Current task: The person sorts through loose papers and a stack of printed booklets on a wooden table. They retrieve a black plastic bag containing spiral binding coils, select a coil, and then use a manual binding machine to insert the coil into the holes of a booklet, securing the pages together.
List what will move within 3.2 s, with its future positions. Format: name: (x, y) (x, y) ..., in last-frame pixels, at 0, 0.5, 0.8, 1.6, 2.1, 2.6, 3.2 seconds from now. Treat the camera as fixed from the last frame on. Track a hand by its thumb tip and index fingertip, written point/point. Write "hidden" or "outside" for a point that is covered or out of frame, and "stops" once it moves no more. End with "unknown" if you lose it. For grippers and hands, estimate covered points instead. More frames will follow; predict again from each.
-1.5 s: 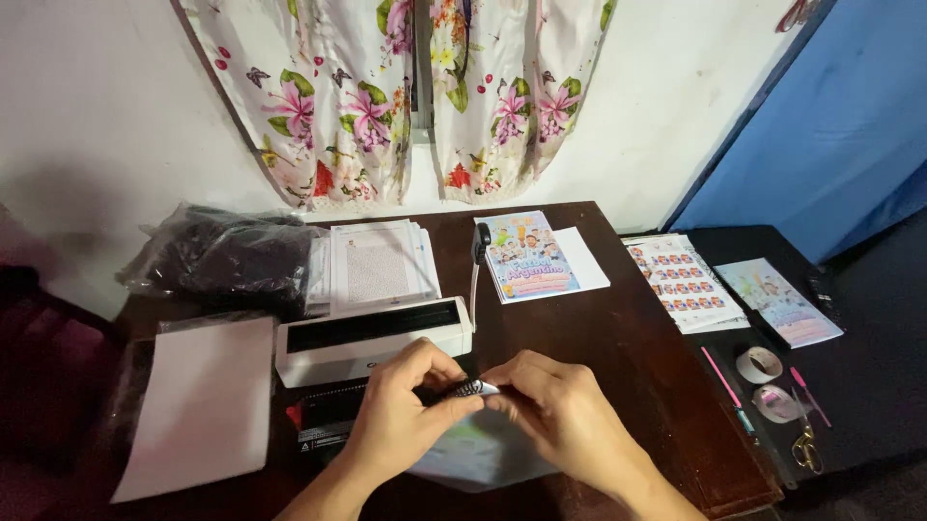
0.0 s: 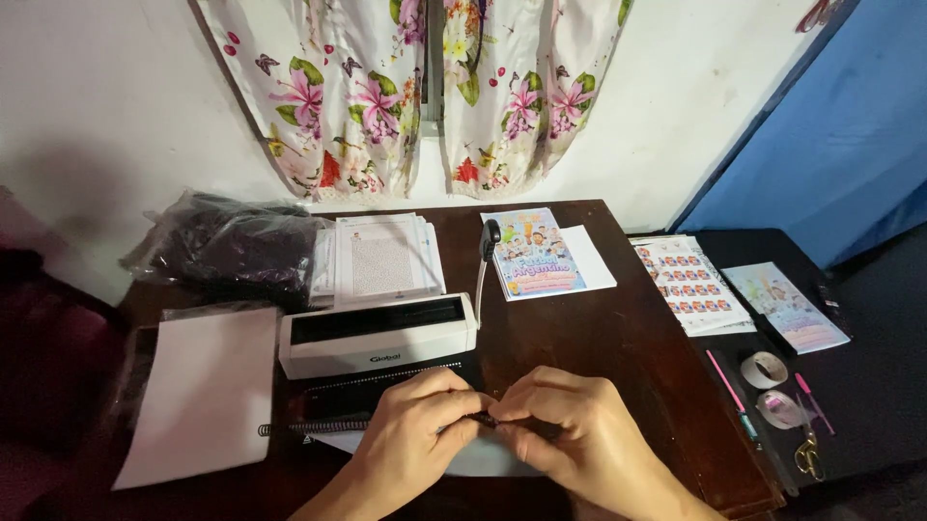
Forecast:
colorful printed booklet with clear cover: (478, 454) (482, 458) (485, 454) (489, 450) (481, 449) (477, 445) (509, 312)
black spiral binding coil: (362, 424) (362, 425) (406, 427) (367, 433) (413, 432) (414, 436) (397, 307)
left hand: (476, 424)/(485, 404) (480, 432)/(482, 410) (474, 425)/(467, 405) (479, 425)/(470, 410) (471, 422)/(469, 410) (462, 418)/(470, 406) (423, 244)/(409, 229)
right hand: (510, 439)/(500, 417) (513, 439)/(506, 423) (511, 442)/(508, 393) (505, 432)/(494, 412) (499, 439)/(492, 411) (500, 439)/(494, 404) (536, 382)/(546, 348)

